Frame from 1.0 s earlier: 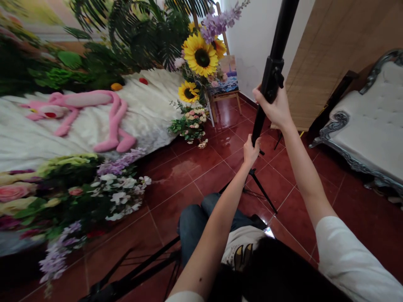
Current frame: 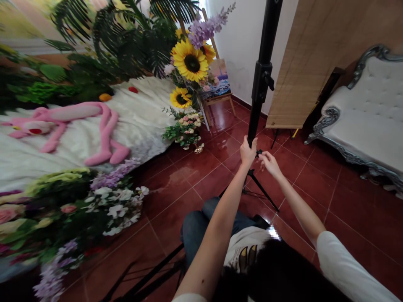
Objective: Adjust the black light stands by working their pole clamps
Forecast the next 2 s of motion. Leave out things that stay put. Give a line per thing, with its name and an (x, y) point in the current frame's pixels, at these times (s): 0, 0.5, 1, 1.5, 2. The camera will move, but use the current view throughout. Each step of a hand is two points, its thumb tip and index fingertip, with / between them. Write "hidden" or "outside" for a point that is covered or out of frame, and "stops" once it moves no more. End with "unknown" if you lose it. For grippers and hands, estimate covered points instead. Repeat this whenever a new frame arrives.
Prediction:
right hand: (256, 154)/(260, 158) (257, 149)/(259, 156) (257, 152)/(259, 156) (259, 144)/(259, 161) (261, 146)/(261, 158)

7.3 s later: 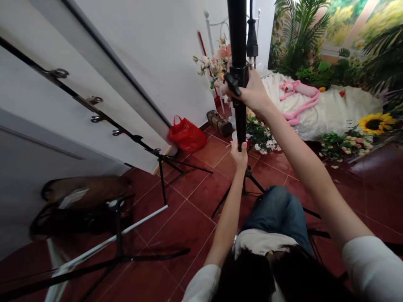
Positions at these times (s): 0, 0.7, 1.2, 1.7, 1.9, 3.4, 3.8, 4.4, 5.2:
black light stand: (241, 130) (243, 149) (243, 147) (244, 140) (244, 137) (242, 135) (242, 137) (243, 137) (357, 202)
left hand: (242, 143)/(244, 143) (251, 149)/(245, 149) (251, 149)/(243, 145) (243, 146)/(241, 142) (243, 146)/(242, 142) (242, 145)/(241, 142) (243, 145)/(241, 143) (243, 145)/(241, 143) (332, 180)/(328, 172)
right hand: (212, 88)/(229, 77) (227, 130)/(228, 116) (226, 140)/(230, 131) (250, 143)/(250, 141) (247, 144)/(250, 145) (243, 139)/(249, 149) unknown

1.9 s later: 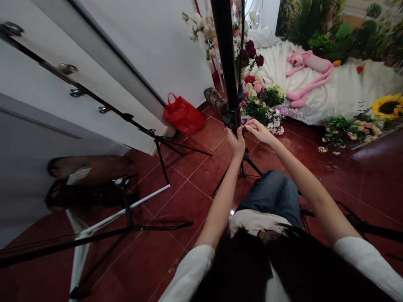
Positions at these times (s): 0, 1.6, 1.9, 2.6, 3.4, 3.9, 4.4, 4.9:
black light stand: (381, 232) (381, 232) (381, 232) (381, 232) (381, 232) outside outside outside
black light stand: (234, 116) (233, 114) (233, 116) (234, 116) (358, 195) stops
left hand: (238, 128)/(237, 124) (237, 126)/(237, 124) (239, 127)/(236, 125) (238, 127)/(237, 125) (332, 168)/(329, 159) outside outside outside

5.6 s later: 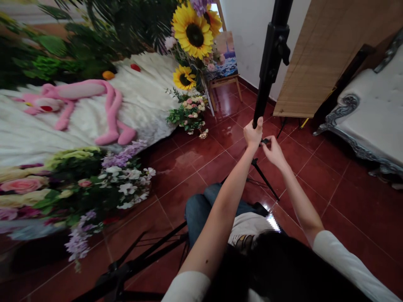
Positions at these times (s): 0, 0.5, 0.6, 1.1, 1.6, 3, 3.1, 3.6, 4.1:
black light stand: (259, 111) (260, 111) (259, 112) (255, 128) (255, 129) (257, 124) stops
right hand: (263, 140)/(264, 140) (251, 58)/(258, 54) (246, 56)/(259, 58) (245, 109)/(253, 106) (243, 121)/(249, 117) (263, 138)/(263, 150) (261, 140)/(263, 152) (264, 138)/(264, 149) (266, 137)/(263, 148)

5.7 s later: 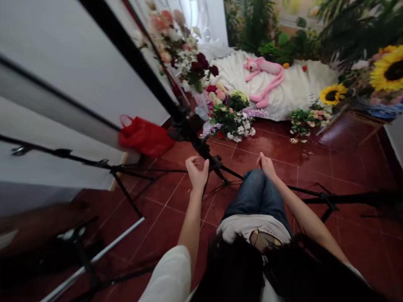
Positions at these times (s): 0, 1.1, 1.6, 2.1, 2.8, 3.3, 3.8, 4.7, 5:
black light stand: (192, 136) (187, 123) (188, 127) (188, 128) (188, 129) (191, 126) (183, 131) (185, 121) (184, 122)
left hand: (207, 159)/(200, 158) (191, 131)/(198, 135) (191, 131)/(196, 135) (192, 131)/(199, 136) (198, 136)/(194, 135) (204, 140)/(194, 138) (201, 139)/(196, 140) (191, 132)/(197, 133) (191, 131)/(197, 134)
right hand: (261, 151)/(257, 165) (197, 128)/(205, 139) (192, 134)/(199, 135) unknown

